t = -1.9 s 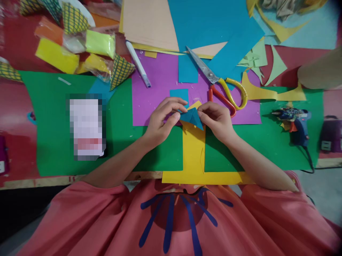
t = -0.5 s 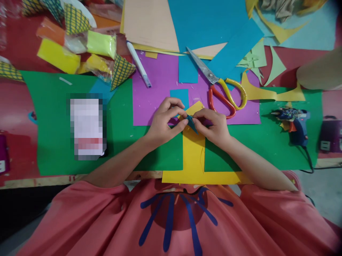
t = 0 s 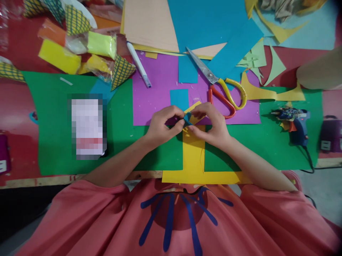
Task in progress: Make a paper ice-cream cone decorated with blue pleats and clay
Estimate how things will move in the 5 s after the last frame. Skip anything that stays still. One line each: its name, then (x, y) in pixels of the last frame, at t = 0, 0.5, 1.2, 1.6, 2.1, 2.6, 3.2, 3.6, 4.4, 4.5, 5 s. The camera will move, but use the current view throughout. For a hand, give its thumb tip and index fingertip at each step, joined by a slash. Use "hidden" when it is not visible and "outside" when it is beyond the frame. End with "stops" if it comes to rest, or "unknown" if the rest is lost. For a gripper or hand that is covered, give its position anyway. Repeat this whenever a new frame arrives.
folded blue pleated paper: (188, 119) (190, 123) (189, 124) (187, 118) (186, 115) (190, 116) (189, 123) (189, 124) (192, 125) (192, 125) (187, 120)
left hand: (182, 120)/(182, 122) (183, 118)/(182, 120) (188, 121)/(187, 123) (185, 114)/(185, 116) (183, 112)/(183, 114) (185, 117)/(186, 118) (188, 122)/(188, 123) (188, 124)/(189, 124) (187, 122)/(186, 125) (187, 123)/(186, 125) (187, 120)/(185, 110)
right hand: (187, 127)/(188, 115) (191, 119)/(185, 111) (192, 118)/(191, 114) (191, 123)/(191, 110) (190, 123)/(190, 110) (195, 119)/(192, 115) (191, 123)/(190, 122) (192, 125)/(190, 126) (191, 122)/(191, 126) (190, 123)/(190, 127) (194, 121)/(189, 119)

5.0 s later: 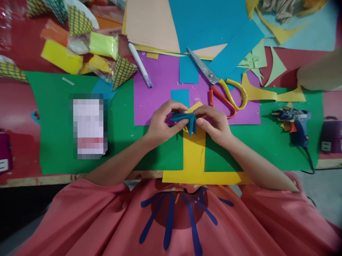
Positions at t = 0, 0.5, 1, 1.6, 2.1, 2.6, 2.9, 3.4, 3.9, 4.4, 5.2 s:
left hand: (188, 120)/(186, 110) (191, 119)/(185, 105) (190, 118)/(182, 120) (190, 118)/(189, 118) (186, 118)/(190, 122) (194, 119)/(189, 118) (196, 122)/(188, 122) (200, 128)/(187, 134) (199, 131)/(187, 135) (196, 129)/(185, 134) (178, 109)/(188, 101)
right hand: (194, 121)/(190, 119) (192, 118)/(190, 120) (190, 119)/(193, 123) (192, 119)/(196, 123) (193, 119)/(194, 120) (192, 116)/(196, 121) (190, 119)/(193, 128) (193, 118)/(197, 129) (196, 117)/(200, 129) (199, 114)/(199, 125) (191, 119)/(196, 122)

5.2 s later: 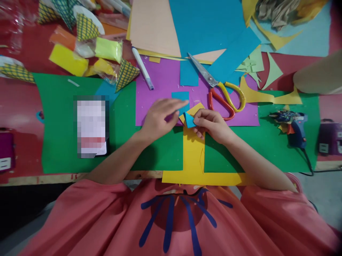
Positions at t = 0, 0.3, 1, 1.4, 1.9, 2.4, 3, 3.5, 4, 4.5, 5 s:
folded blue pleated paper: (190, 120) (192, 116) (193, 118) (190, 119) (189, 118) (188, 113) (186, 116) (190, 119) stops
white marker pen: (143, 68) (148, 69) (198, 109) (199, 115) (197, 112) (188, 106) (188, 111) (190, 115) (191, 119) stops
left hand: (178, 111)/(188, 103) (163, 97)/(166, 88) (181, 111)/(186, 107) (186, 116)/(189, 105) (187, 113)/(187, 104) (181, 106)/(182, 103) (186, 110)/(183, 106) (188, 116)/(184, 112) (188, 122)/(189, 116) (188, 123)/(187, 115) (188, 122)/(190, 115)
right hand: (191, 120)/(195, 123) (194, 117)/(198, 119) (196, 115)/(199, 119) (193, 117)/(195, 119) (192, 117)/(193, 118) (191, 119)/(193, 126) (194, 121)/(189, 119) (191, 122)/(192, 118) (191, 121)/(193, 122) (190, 122)/(192, 122) (192, 121)/(187, 119)

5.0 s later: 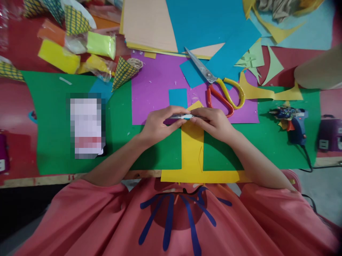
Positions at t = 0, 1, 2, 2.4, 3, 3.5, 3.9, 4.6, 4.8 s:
folded blue pleated paper: (188, 118) (189, 118) (191, 122) (191, 121) (190, 118) (186, 111) (187, 114) (190, 118) (186, 115)
white marker pen: (189, 116) (189, 117) (190, 119) (190, 117) (190, 115) (208, 89) (184, 92) stops
left hand: (186, 120)/(188, 112) (187, 119)/(189, 116) (186, 123)/(190, 123) (185, 123)/(192, 124) (185, 116)/(186, 109) (183, 116)/(180, 97) (182, 116)/(182, 105) (183, 121)/(189, 120) (184, 118)/(186, 112)
right hand: (190, 119)/(185, 117) (188, 119)/(185, 117) (190, 122)/(196, 126) (189, 120)/(196, 125) (193, 112)/(190, 114) (222, 91)/(213, 91) (192, 121)/(191, 114) (189, 120)/(195, 120) (189, 118)/(194, 117)

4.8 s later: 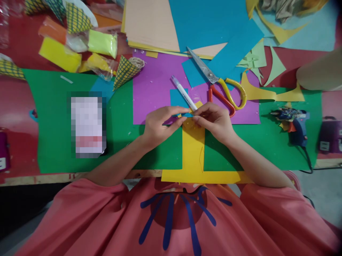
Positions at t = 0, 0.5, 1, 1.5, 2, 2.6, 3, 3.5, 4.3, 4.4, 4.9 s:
yellow checked paper cone with crumpled stuffing: (127, 69) (127, 69) (130, 68) (176, 95) (186, 115) (185, 117) (183, 117) (186, 120) (179, 117) (179, 117) (176, 118)
left hand: (185, 118)/(188, 112) (186, 117)/(187, 111) (143, 82)/(107, 48) (175, 107)/(173, 83) (180, 123)/(191, 106) (183, 126)/(189, 108) (187, 123)/(186, 109) (186, 126)/(189, 113) (186, 122)/(183, 109) (185, 122)/(183, 109) (179, 115)/(179, 112)
right hand: (191, 119)/(195, 118) (193, 116)/(197, 114) (195, 113)/(188, 110) (198, 113)/(198, 95) (203, 112)/(203, 109) (200, 120)/(193, 108) (192, 126)/(183, 117) (197, 117)/(194, 117) (186, 138)/(175, 123) (184, 136)/(173, 123) (180, 132)/(173, 127)

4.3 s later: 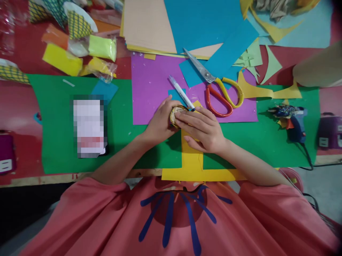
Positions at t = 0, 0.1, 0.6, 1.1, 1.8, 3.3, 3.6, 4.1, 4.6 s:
yellow checked paper cone with crumpled stuffing: (177, 117) (177, 116) (174, 117) (180, 127) (180, 125) (181, 120) (182, 118) (166, 104) (172, 112)
blue hot glue gun: (292, 118) (292, 118) (292, 118) (292, 118) (292, 118) (292, 118) (292, 118) (292, 118) (269, 114)
left hand: (184, 122)/(181, 108) (183, 121)/(181, 109) (178, 115)/(178, 111) (190, 134)/(186, 122) (192, 142)/(189, 125) (186, 126)/(188, 110) (185, 130)/(186, 110) (180, 115)/(169, 98) (180, 121)/(173, 106)
right hand: (184, 137)/(173, 123) (183, 135)/(172, 122) (178, 131)/(171, 127) (184, 136)/(178, 132) (184, 135)/(179, 128) (189, 133)/(180, 121) (190, 134)/(180, 119) (277, 116)/(296, 100) unknown

